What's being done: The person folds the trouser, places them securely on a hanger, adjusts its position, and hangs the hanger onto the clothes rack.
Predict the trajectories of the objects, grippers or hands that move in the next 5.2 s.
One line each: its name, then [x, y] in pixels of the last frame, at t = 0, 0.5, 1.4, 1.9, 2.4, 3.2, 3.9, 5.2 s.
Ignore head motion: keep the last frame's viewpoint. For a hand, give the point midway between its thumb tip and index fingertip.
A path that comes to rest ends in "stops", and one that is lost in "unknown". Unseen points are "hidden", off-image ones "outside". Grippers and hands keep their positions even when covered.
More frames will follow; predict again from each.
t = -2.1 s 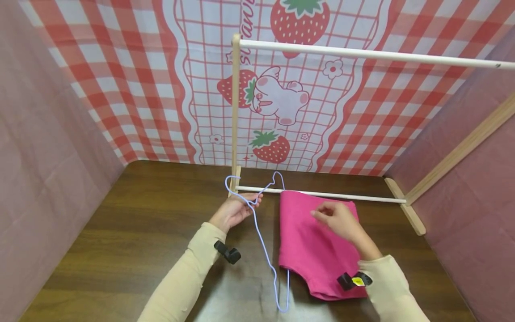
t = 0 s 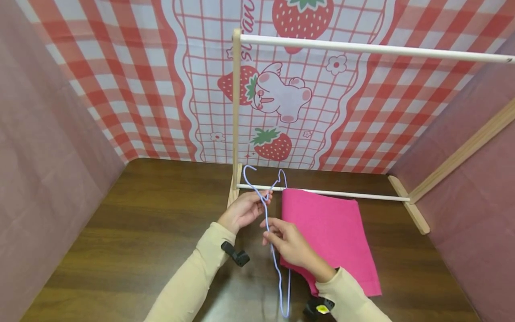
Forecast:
light purple wire hanger: [266, 205] [276, 192] [318, 124] [340, 86] [342, 73] [358, 89] [385, 90] [384, 92]
folded pink trousers: [330, 237] [324, 230] [308, 216] [321, 197] [330, 181] [336, 186] [354, 183] hidden
left hand: [273, 192] [282, 180] [313, 118] [332, 85] [332, 74] [339, 98] [362, 103] unknown
right hand: [267, 230] [274, 220] [315, 154] [341, 112] [351, 97] [384, 122] [408, 119] unknown

